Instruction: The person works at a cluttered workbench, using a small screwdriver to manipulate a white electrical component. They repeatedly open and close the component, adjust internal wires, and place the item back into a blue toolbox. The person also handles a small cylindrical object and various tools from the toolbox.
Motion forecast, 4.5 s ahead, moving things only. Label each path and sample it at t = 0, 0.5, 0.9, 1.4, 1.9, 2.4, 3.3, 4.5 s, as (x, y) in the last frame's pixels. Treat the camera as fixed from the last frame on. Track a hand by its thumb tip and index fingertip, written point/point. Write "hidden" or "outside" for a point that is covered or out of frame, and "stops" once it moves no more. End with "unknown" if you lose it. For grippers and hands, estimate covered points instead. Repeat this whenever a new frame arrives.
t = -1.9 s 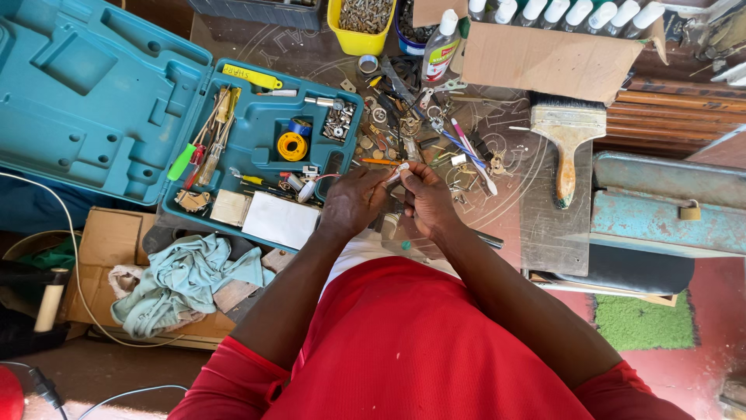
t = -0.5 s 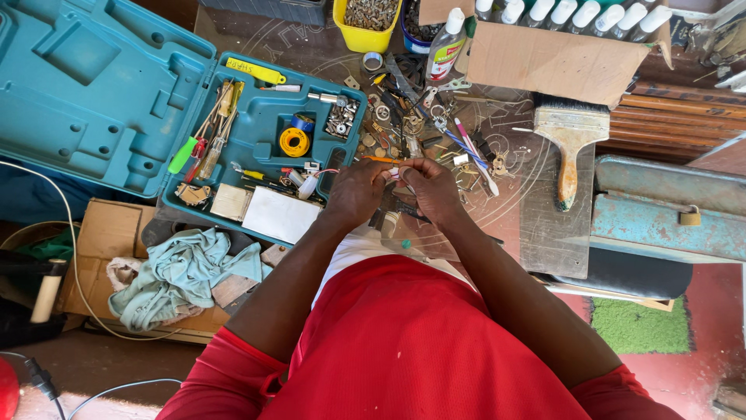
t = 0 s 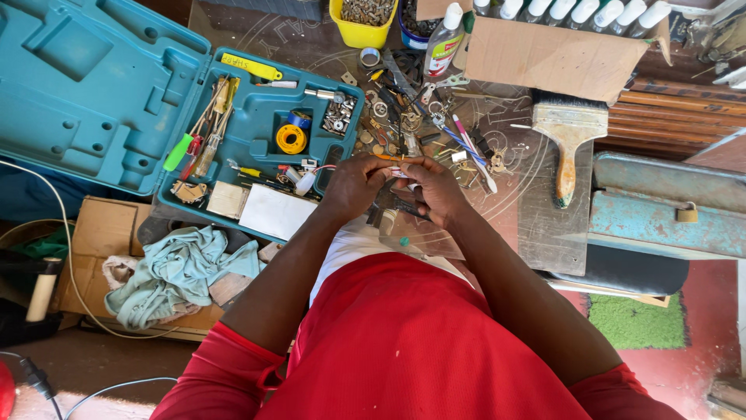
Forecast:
white electrical switch body with wires: (397, 173) (388, 168) (389, 155) (390, 152) (392, 152) (396, 163) stops
white plastic switch cover: (414, 187) (414, 187) (414, 187) (414, 187) (414, 187) (414, 187) (402, 194) (397, 167)
left hand: (388, 172)/(390, 167) (385, 172)/(388, 168) (373, 157)/(374, 154) (378, 155)/(377, 154) (380, 154)/(378, 151) (382, 163)/(381, 162) stops
right hand: (408, 167)/(404, 168) (394, 169)/(391, 159) (414, 144)/(419, 140) (426, 183)/(429, 181) (444, 187)/(441, 182) (432, 191)/(433, 184) (418, 201)/(418, 194) (406, 176)/(401, 158)

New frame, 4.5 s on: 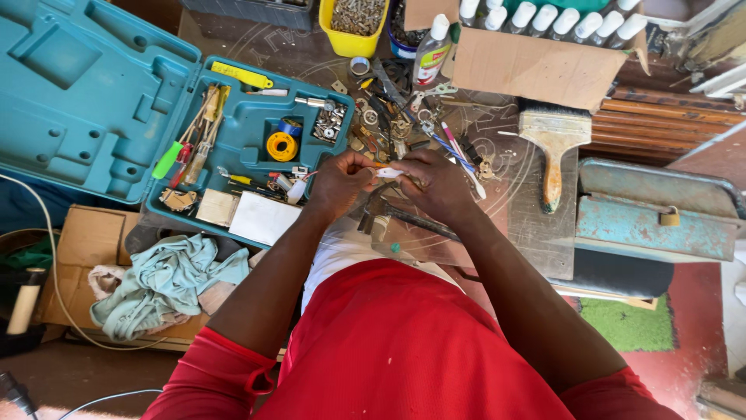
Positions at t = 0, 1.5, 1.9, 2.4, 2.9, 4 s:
left hand: (373, 171)/(373, 169) (369, 170)/(380, 167) (380, 171)/(378, 168) (379, 179)/(376, 172) (382, 176)/(384, 164) (384, 183)/(383, 162)

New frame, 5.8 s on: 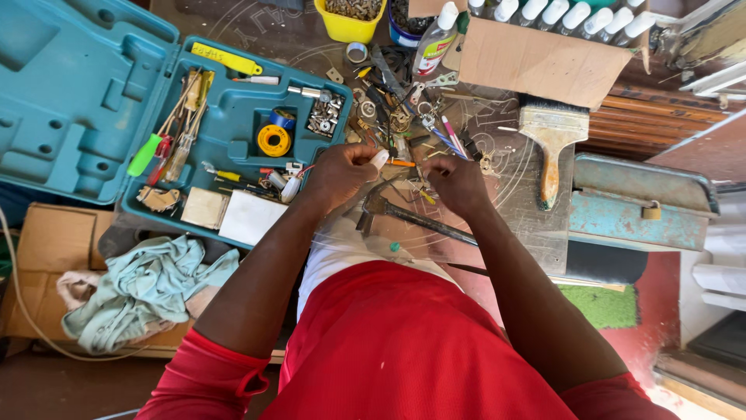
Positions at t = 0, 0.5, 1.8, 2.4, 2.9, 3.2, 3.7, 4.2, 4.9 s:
white electrical switch body with wires: (379, 160) (379, 160) (378, 170) (382, 167) (393, 168) (389, 167) (390, 173) stops
small yellow screwdriver: (427, 195) (427, 195) (427, 195) (427, 195) (427, 195) (427, 195) (431, 188) (432, 187) (432, 180)
left hand: (375, 171)/(380, 154) (376, 162)/(379, 155) (379, 178)/(380, 172) (380, 176)/(384, 168) (391, 179)/(393, 170) (387, 177)/(388, 169) (387, 181)/(388, 174) stops
right hand: (428, 173)/(426, 167) (425, 193)/(425, 193) (389, 167)/(388, 158) (409, 158)/(410, 146) (402, 162)/(398, 157) (449, 168)/(448, 162) (440, 193)/(440, 191) (441, 194)/(440, 192) (447, 185)/(444, 178)

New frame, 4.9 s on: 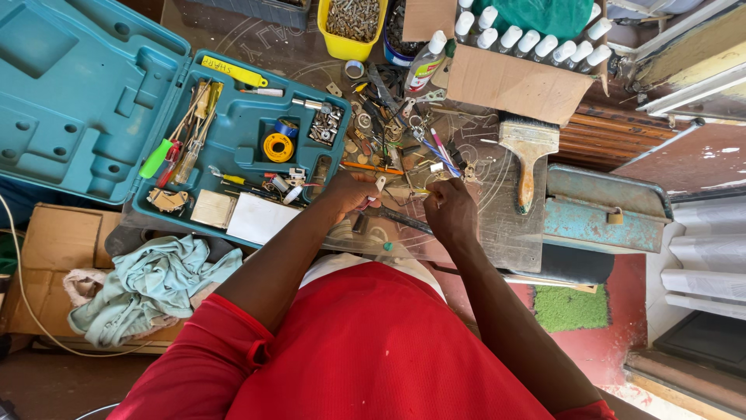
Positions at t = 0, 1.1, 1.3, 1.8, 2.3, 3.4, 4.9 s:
small yellow screwdriver: (421, 191) (406, 185) (406, 185) (405, 183) (405, 183) (384, 191) hidden
right hand: (433, 195)/(430, 189) (407, 200)/(403, 191) (406, 200)/(404, 190) (405, 200)/(404, 192) (407, 199)/(405, 192) (395, 192)/(389, 185) (366, 185)/(388, 197)

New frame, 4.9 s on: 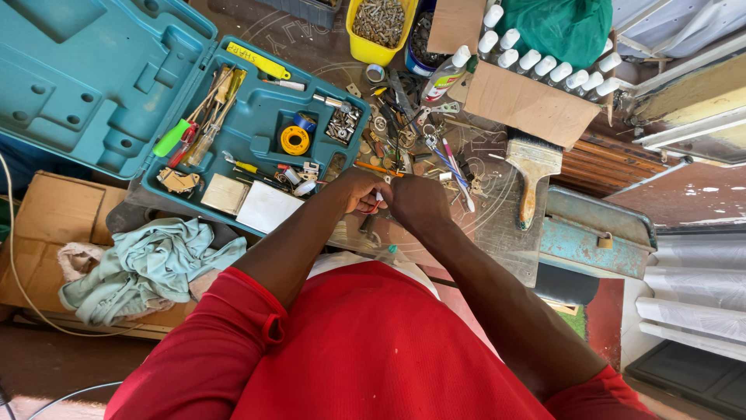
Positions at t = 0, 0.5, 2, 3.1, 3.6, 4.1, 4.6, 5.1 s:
right hand: (380, 187)/(400, 201) (392, 195)/(399, 189) (394, 193)/(405, 191) (392, 195)/(405, 195) (413, 188)/(419, 190) (403, 187)/(412, 188) stops

